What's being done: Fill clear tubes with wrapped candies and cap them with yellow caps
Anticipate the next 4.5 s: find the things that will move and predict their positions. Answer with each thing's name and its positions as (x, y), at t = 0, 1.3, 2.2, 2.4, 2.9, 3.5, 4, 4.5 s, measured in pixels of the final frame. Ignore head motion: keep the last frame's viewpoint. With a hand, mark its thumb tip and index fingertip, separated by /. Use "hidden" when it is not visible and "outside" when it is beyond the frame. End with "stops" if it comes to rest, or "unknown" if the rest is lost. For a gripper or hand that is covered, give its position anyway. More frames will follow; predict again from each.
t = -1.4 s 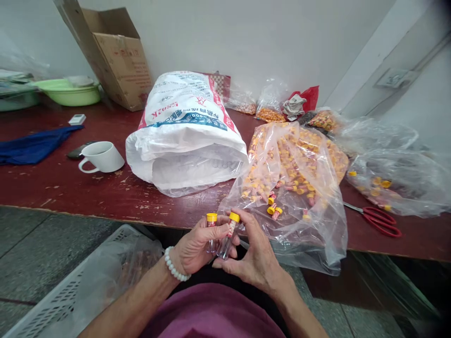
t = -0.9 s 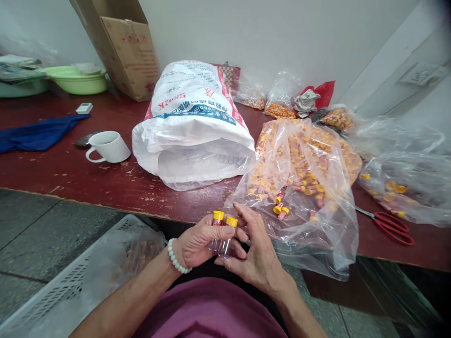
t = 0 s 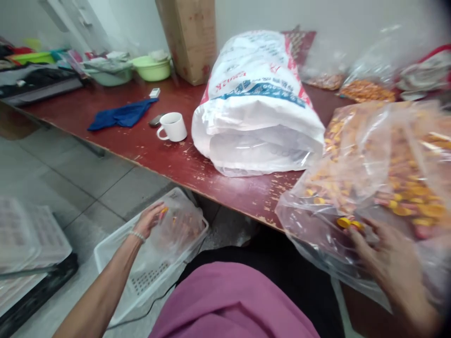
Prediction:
yellow cap with red wrapped candy: hidden (372, 227) (317, 217) (299, 240) (294, 262) (288, 271) (293, 290) (302, 287)
clear plastic tube: hidden hidden (290, 222) (284, 262) (292, 280) (285, 290) (284, 295) hidden
clear plastic tube: hidden hidden hidden (271, 262) (272, 295) (269, 297) (274, 285) (281, 282)
left hand: (167, 204)/(164, 204) (272, 160)/(276, 149) (314, 242)/(302, 224) (306, 263)/(299, 245) (306, 296)/(302, 267) (301, 298)/(298, 276) (299, 319)/(296, 275) (309, 321)/(301, 269)
right hand: (351, 228)/(355, 218) (362, 224)/(369, 220) (315, 222)/(316, 213) (286, 274)/(300, 232) (276, 301)/(301, 243) (265, 317)/(294, 257) (347, 223)/(335, 216) (296, 281)/(296, 275)

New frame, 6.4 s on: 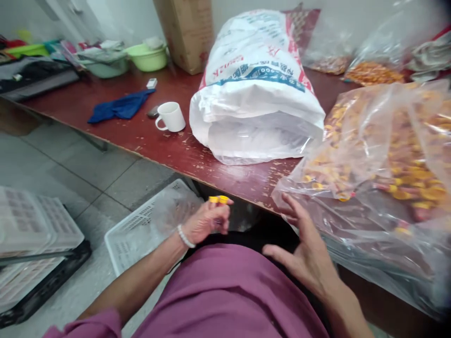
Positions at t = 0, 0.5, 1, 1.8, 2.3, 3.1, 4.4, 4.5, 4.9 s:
yellow cap with red wrapped candy: hidden hidden hidden (356, 199) (296, 210) (275, 133) (275, 169) (274, 178) (275, 182)
clear plastic tube: hidden hidden hidden (256, 153) (283, 207) hidden hidden hidden hidden
yellow cap with red wrapped candy: hidden hidden hidden hidden hidden hidden (334, 164) (315, 169) (296, 191)
clear plastic tube: hidden hidden hidden hidden hidden hidden (284, 162) (284, 173) (288, 201)

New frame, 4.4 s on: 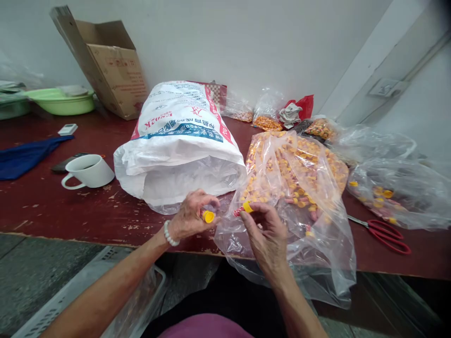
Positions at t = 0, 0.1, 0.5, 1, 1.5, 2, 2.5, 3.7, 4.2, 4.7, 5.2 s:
yellow cap with red wrapped candy: (209, 217) (207, 228) (205, 236) (203, 239) (223, 249) (229, 255) (209, 257) hidden hidden hidden hidden
yellow cap with red wrapped candy: (244, 208) (233, 216) (224, 241) (224, 236) (241, 248) (236, 251) (219, 261) hidden hidden hidden hidden
clear plastic tube: (215, 207) (215, 221) (219, 254) (219, 250) (233, 255) hidden hidden hidden hidden hidden hidden
yellow cap with red wrapped candy: hidden hidden hidden hidden (286, 223) (246, 260) hidden hidden hidden hidden hidden
left hand: (220, 217)/(217, 208) (219, 229)/(220, 222) (228, 259)/(226, 248) (229, 254)/(224, 242) (241, 263)/(238, 252) (251, 284)/(249, 266) (232, 285)/(232, 268) (90, 279)/(86, 274) (194, 171)/(198, 165) (230, 147)/(229, 141) (230, 162)/(228, 157)
right hand: (244, 216)/(249, 210) (235, 220)/(238, 214) (209, 268)/(222, 239) (260, 218)/(259, 214) (288, 215)/(281, 217) (237, 289)/(238, 250) (216, 291)/(217, 257) (270, 233)/(274, 222) (258, 224)/(256, 216) (259, 225)/(257, 217) (259, 226)/(256, 221)

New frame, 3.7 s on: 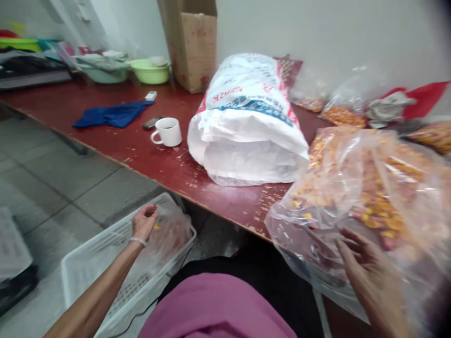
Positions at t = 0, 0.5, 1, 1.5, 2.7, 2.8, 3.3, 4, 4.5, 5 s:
clear plastic tube: hidden hidden hidden hidden (249, 172) (249, 180) (269, 220) (281, 258) (292, 258) hidden
yellow cap with red wrapped candy: hidden hidden hidden hidden hidden (348, 227) (315, 234) (287, 243) (295, 248) (281, 185)
left hand: (162, 210)/(159, 206) (250, 151)/(256, 145) (296, 134)/(295, 126) (291, 150)/(290, 144) (257, 173)/(253, 170) (255, 181)/(251, 177) (271, 215)/(274, 214) (288, 259)/(288, 251) (300, 269)/(305, 262) (280, 187)/(281, 188)
right hand: (335, 236)/(337, 227) (314, 223)/(312, 215) (315, 224)/(312, 216) (313, 225)/(309, 219) (325, 223)/(325, 217) (347, 229)/(351, 227) (318, 241)/(321, 234) (268, 264)/(287, 240) (279, 275)/(297, 235) (303, 206)/(301, 199)

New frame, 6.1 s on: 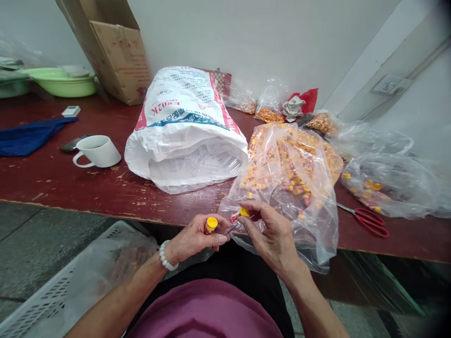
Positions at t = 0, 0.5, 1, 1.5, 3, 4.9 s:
yellow cap with red wrapped candy: (211, 224) (211, 227) (183, 159) (198, 162) (187, 224) hidden
yellow cap with red wrapped candy: (240, 214) (223, 227) (188, 158) hidden (198, 224) hidden
clear plastic tube: (225, 227) (220, 240) hidden hidden (197, 236) hidden
left hand: (230, 239)/(230, 230) (228, 243)/(229, 243) (194, 164)/(192, 163) (201, 172)/(197, 169) (206, 237)/(211, 229) (172, 196)/(181, 189)
right hand: (243, 218)/(242, 207) (217, 247)/(222, 225) (278, 201)/(278, 200) (253, 194)/(250, 191) (198, 249)/(210, 217) (257, 201)/(253, 196)

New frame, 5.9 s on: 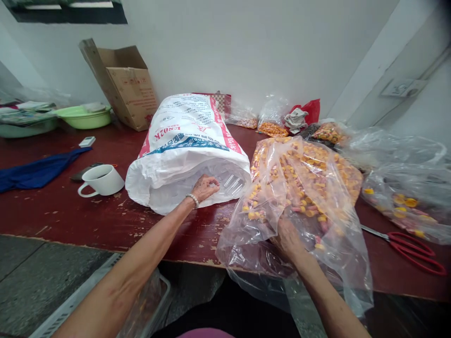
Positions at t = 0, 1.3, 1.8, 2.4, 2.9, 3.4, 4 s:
clear tube with yellow cap: hidden hidden hidden (182, 286) (197, 189) (211, 192) (198, 259)
yellow cap with red wrapped candy: hidden hidden hidden hidden hidden (293, 229) (221, 255)

